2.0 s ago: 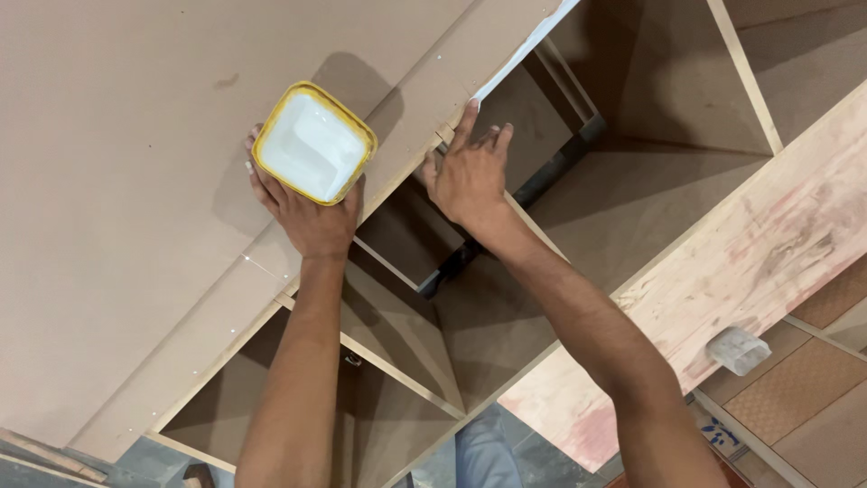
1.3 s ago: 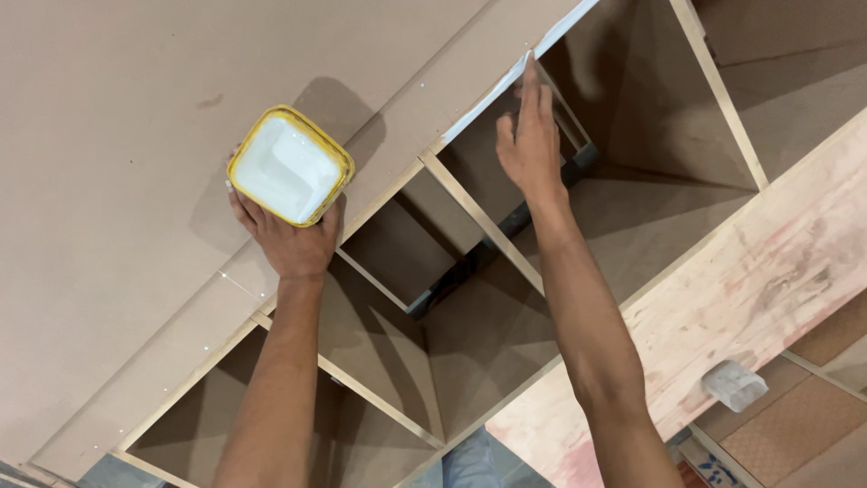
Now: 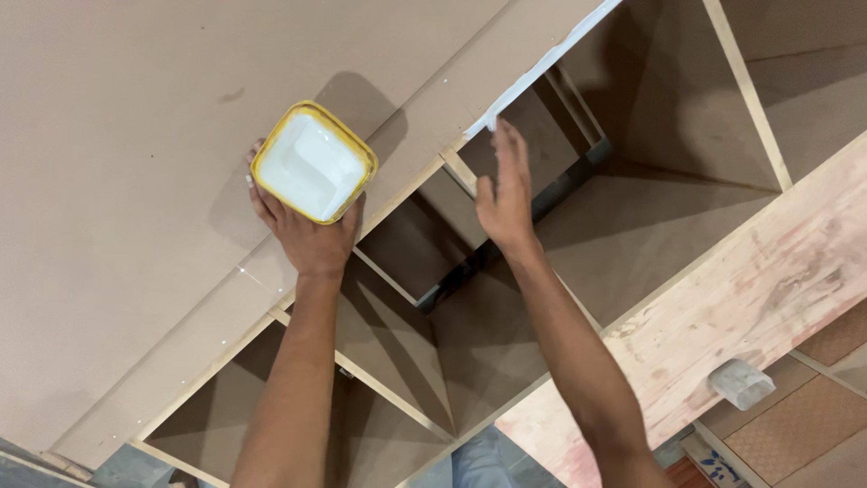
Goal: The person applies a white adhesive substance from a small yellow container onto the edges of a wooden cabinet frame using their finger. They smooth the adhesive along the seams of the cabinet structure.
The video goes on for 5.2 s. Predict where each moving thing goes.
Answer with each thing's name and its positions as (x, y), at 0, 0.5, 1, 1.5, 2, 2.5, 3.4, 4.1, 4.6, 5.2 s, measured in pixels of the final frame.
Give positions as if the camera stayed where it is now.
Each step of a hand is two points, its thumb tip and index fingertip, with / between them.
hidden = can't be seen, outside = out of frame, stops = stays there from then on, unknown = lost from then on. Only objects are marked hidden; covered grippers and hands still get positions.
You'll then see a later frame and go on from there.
left hand: (360, 185)/(294, 145) (362, 186)/(279, 150) (363, 180)/(276, 148) (362, 179)/(276, 146) (362, 179)/(272, 147) (361, 181)/(275, 148) (366, 184)/(278, 151) (357, 183)/(278, 145) (360, 182)/(298, 147) (359, 184)/(296, 148)
right hand: (491, 180)/(500, 113) (448, 193)/(473, 141) (425, 206)/(436, 155) (444, 195)/(465, 133) (416, 211)/(446, 151) (439, 203)/(451, 138) (451, 203)/(464, 144) (467, 185)/(461, 142) (530, 108)/(544, 53) (566, 97)/(611, 50)

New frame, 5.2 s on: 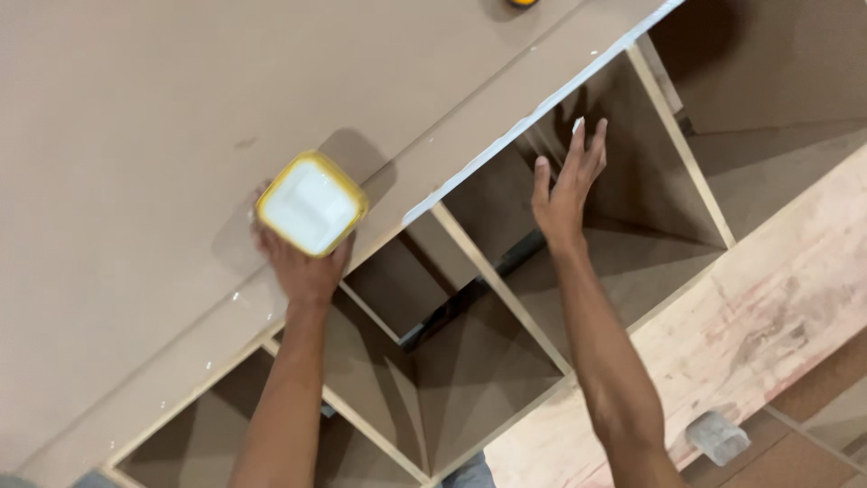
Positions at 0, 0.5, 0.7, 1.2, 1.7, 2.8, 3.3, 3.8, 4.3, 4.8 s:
small yellow tub of white adhesive: (312, 205) (336, 148) stops
left hand: (352, 222)/(297, 185) (377, 319)/(360, 315) (378, 309)/(363, 305) (382, 307)/(366, 308) (378, 304)/(363, 307) (382, 302)/(369, 305) (380, 302)/(366, 304) (380, 302)/(367, 307) (377, 307)/(367, 307) (374, 315)/(363, 318)
right hand: (544, 159)/(583, 122) (325, 226)/(328, 163) (319, 224)/(339, 166) (360, 241)/(370, 185) (427, 213)/(455, 166) (383, 259)/(400, 204) (437, 209)/(454, 152) (396, 243)/(415, 185) (386, 267)/(374, 215) (386, 258)/(384, 209)

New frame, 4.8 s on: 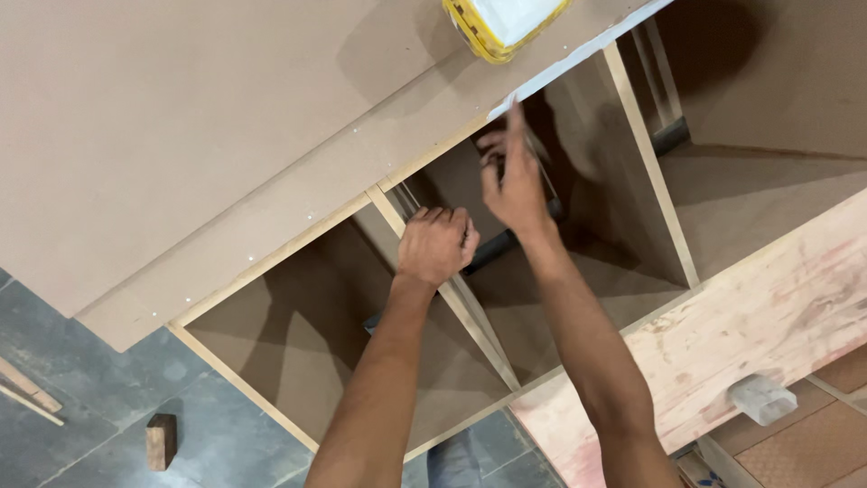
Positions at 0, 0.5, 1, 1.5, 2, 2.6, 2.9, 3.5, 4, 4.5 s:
left hand: (468, 228)/(456, 231) (482, 225)/(468, 230) (487, 284)/(472, 280) (464, 270)/(469, 241) (325, 184)/(352, 140) (323, 172)/(352, 130) (332, 169)/(352, 127) (344, 170)/(362, 121) (348, 170)/(359, 113) (346, 169)/(360, 110)
right hand: (494, 167)/(519, 100) (485, 182)/(494, 119) (476, 174)/(497, 107) (464, 169)/(470, 112) (447, 181)/(455, 110) (485, 138)/(507, 65) (546, 105)/(579, 31) (523, 100)/(574, 37) (471, 19)/outside (481, 95)/(499, 28)

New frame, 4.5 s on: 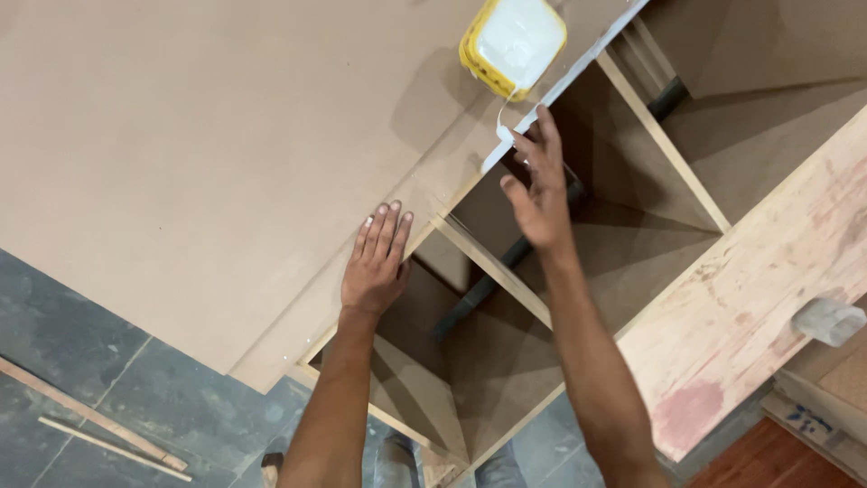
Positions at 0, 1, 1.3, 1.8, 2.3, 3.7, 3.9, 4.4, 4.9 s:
right hand: (507, 183)/(512, 134) (438, 229)/(474, 182) (419, 250)/(461, 205) (467, 208)/(498, 157) (473, 215)/(491, 167) (464, 221)/(501, 173) (439, 238)/(476, 188) (424, 260)/(459, 205) (434, 241)/(466, 190)

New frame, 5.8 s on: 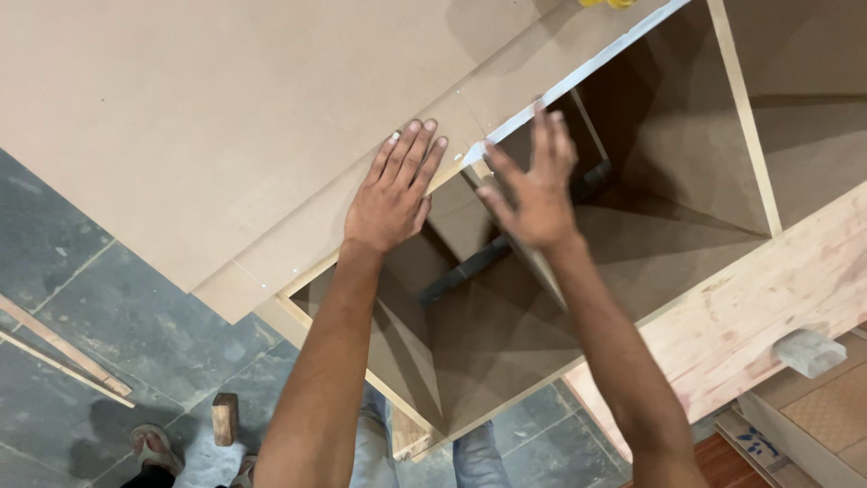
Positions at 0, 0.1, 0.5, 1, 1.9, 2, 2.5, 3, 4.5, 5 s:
left hand: (423, 197)/(441, 137) (424, 195)/(443, 137) (428, 190)/(444, 131) (432, 181)/(450, 125) (439, 181)/(449, 121) (442, 182)/(452, 120) (451, 192)/(465, 129) (449, 196)/(461, 132) (443, 202)/(454, 143) (446, 204)/(453, 151)
right hand: (481, 190)/(486, 142) (508, 169)/(526, 115) (470, 202)/(470, 155) (540, 132)/(563, 74) (514, 175)/(548, 114) (492, 181)/(527, 119) (525, 214)/(580, 165) (507, 231)/(517, 189) (559, 184)/(623, 129) (563, 61)/outside

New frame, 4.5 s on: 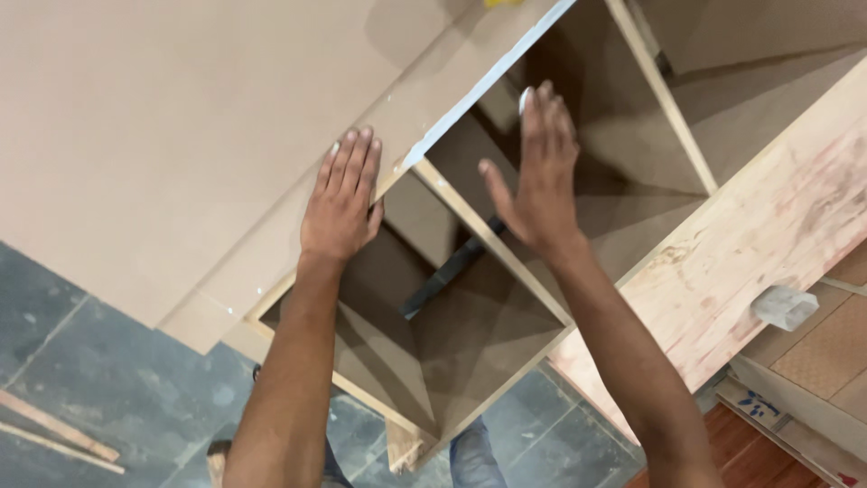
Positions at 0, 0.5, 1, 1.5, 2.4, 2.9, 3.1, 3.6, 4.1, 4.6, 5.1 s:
left hand: (378, 203)/(374, 140) (383, 206)/(378, 150) (381, 204)/(376, 149) (380, 206)/(376, 146) (308, 226)/(328, 193) (308, 217)/(328, 183) (308, 215)/(328, 182) (311, 216)/(331, 182) stops
right hand: (483, 166)/(530, 99) (469, 43)/outside (482, 73)/outside (467, 143)/(474, 86) (410, 186)/(441, 133) (401, 209)/(405, 155) (391, 222)/(394, 170) (430, 171)/(450, 116) (404, 192)/(427, 136) (418, 189)/(440, 135) (390, 215)/(407, 163)

